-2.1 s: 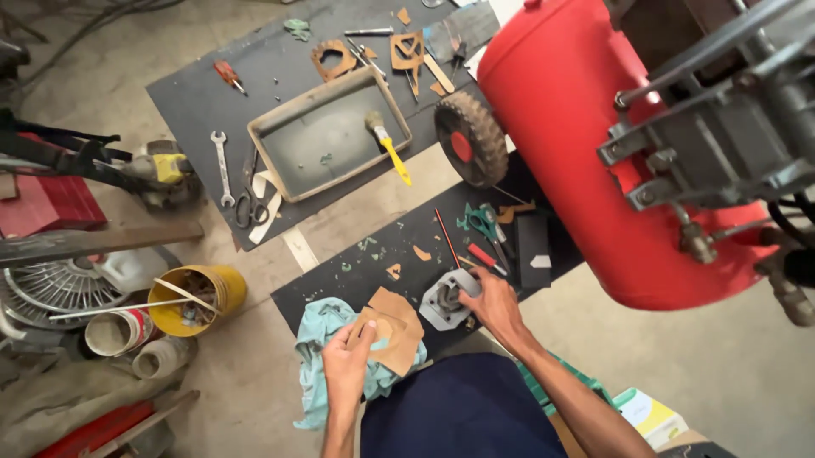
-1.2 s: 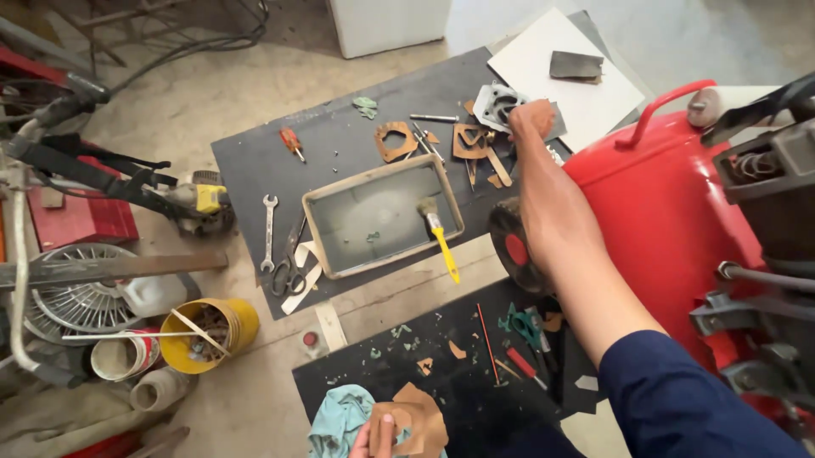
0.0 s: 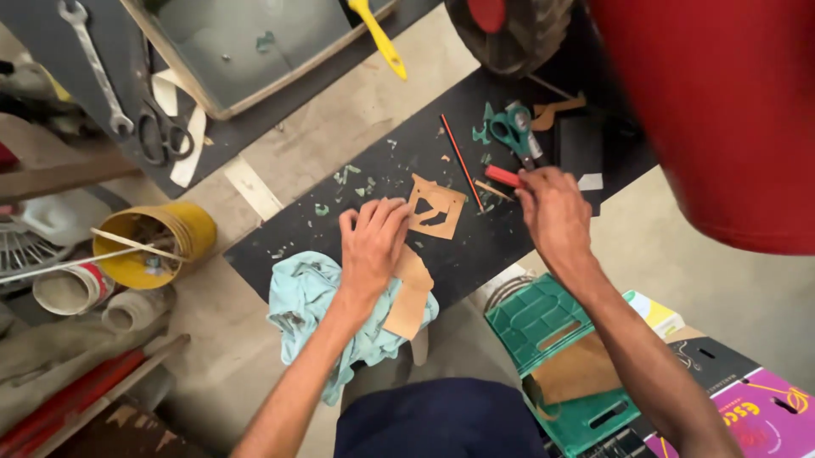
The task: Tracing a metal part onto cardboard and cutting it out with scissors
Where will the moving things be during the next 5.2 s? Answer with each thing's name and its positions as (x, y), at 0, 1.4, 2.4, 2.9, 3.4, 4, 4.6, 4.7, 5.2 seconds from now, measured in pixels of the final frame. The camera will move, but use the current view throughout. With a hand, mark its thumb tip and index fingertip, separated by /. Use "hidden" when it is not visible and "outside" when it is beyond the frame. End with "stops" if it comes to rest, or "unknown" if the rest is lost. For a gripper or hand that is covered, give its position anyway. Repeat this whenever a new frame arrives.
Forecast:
red utility knife: (506, 177) (475, 204) (477, 205) (482, 205) (480, 205) (478, 208) (480, 210) (481, 210) (483, 219)
right hand: (517, 194)/(519, 178) (446, 198)/(448, 192) (446, 198)/(447, 197) (449, 199)/(451, 199) (448, 199)/(450, 198) (446, 199)/(448, 199) (449, 200)/(452, 203) (449, 200)/(453, 203) (453, 207)/(456, 208)

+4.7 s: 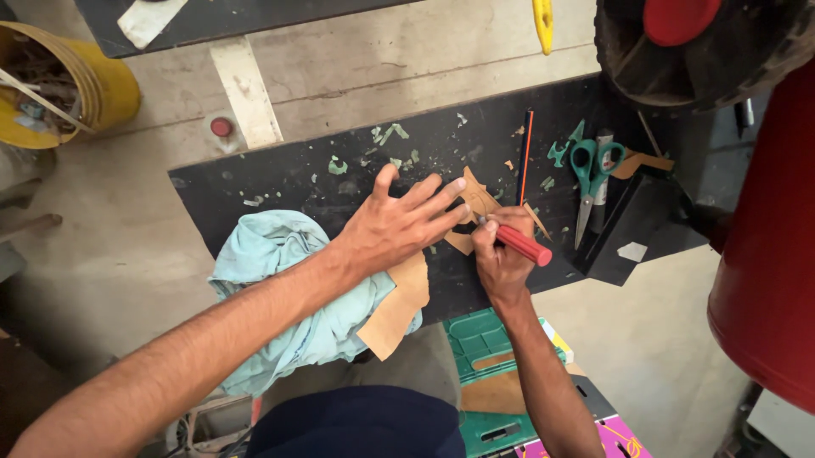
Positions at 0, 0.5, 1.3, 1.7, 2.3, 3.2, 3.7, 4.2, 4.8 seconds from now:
square cardboard gasket: (469, 211) (469, 211) (469, 211) (469, 211) (469, 211) (491, 283) (442, 456) outside outside
red utility knife: (520, 242) (517, 253) (507, 260) (502, 265) (582, 274) (589, 245) stops
left hand: (448, 213)/(464, 202) (451, 215)/(465, 206) (448, 215)/(461, 202) (446, 214)/(464, 203) (457, 222)/(466, 211) (505, 298)/(508, 244) outside outside outside
right hand: (491, 218)/(493, 222) (491, 226)/(493, 229) (486, 234)/(485, 238) (488, 237)/(482, 240) (547, 259)/(544, 269) (516, 285)/(516, 255) outside/(483, 421) outside outside

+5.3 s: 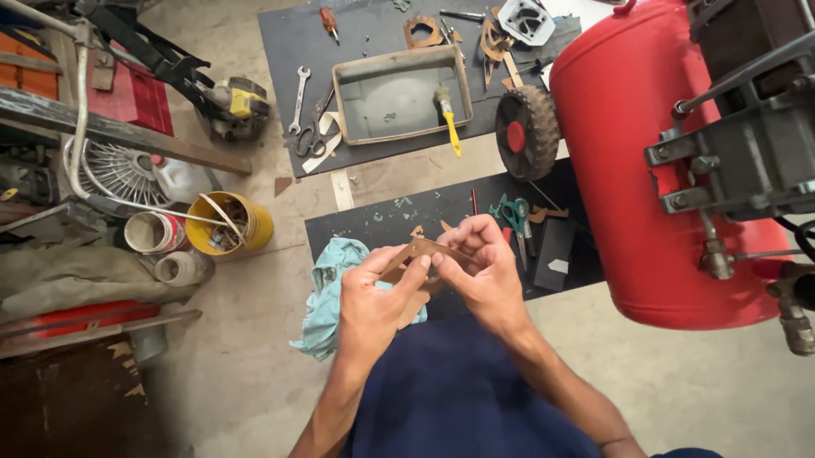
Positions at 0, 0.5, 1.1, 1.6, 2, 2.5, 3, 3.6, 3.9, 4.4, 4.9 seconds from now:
square cardboard gasket: (424, 261) (425, 259) (424, 251) (422, 256) (426, 259) (426, 255) (429, 265) (436, 268) (436, 270) (430, 267) (440, 238)
left hand: (426, 258)/(422, 251) (431, 261)/(429, 249) (436, 252)/(438, 243) (428, 257)/(428, 251) (425, 253)/(423, 246) (420, 247)/(428, 243) (430, 251)/(434, 246) (429, 256)/(430, 254) (431, 255)/(432, 253) (429, 252)/(432, 245) (422, 246)/(425, 241)
right hand: (432, 258)/(452, 237) (436, 254)/(456, 235) (433, 247)/(457, 237) (429, 251)/(442, 222) (432, 247)/(453, 231) (431, 246)/(443, 225) (435, 260)/(443, 228) (440, 260)/(453, 224) (437, 263)/(450, 226) (455, 258)/(452, 245) (464, 252)/(462, 240)

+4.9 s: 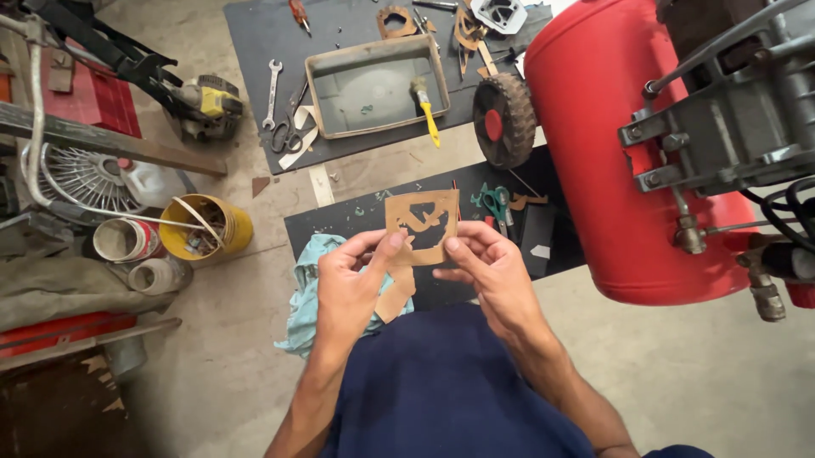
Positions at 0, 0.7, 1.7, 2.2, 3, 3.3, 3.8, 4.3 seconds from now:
grey metal cylinder head: (498, 11) (498, 11) (498, 11) (498, 11) (498, 11) (497, 20) outside (410, 197)
square cardboard gasket: (422, 228) (418, 231) (459, 244) (489, 242) (485, 270) (479, 289) (481, 272) (468, 246)
left hand: (404, 236)/(407, 231) (405, 243)/(402, 238) (405, 264)/(393, 251) (395, 235)/(401, 224) (490, 26)/outside (489, 42)/outside outside (401, 176)/(400, 171)
right hand: (446, 240)/(443, 229) (442, 251)/(448, 237) (470, 260)/(479, 256) (502, 256)/(507, 254) (500, 277)/(499, 276) (494, 293)/(497, 290) (498, 282)/(499, 281) (486, 248)/(484, 241)

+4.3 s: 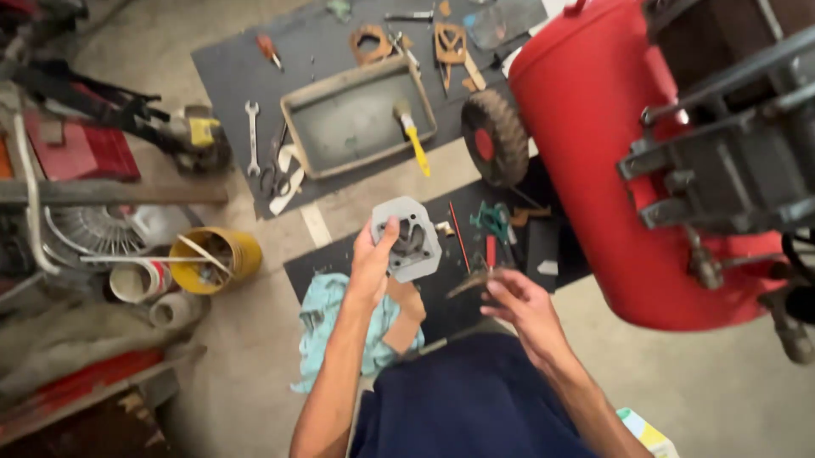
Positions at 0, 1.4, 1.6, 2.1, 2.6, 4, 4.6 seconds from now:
grey metal cylinder head: (406, 238) (425, 285) (426, 284) (431, 281) (441, 273) (464, 13) (491, 34)
square cardboard gasket: (471, 282) (426, 289) (427, 288) (432, 283) (442, 270) (428, 279) (428, 279)
left hand: (394, 219)/(393, 210) (402, 267)/(409, 254) (401, 267)/(411, 253) (406, 260)/(417, 249) (448, 264)/(433, 243) (416, 288)/(408, 277) (347, 321)/(345, 311)
right hand: (490, 285)/(488, 274) (447, 306)/(457, 297) (450, 305)/(463, 301) (456, 296)/(472, 297) (464, 270)/(459, 256) (471, 34)/(481, 29) (509, 46)/(497, 51)

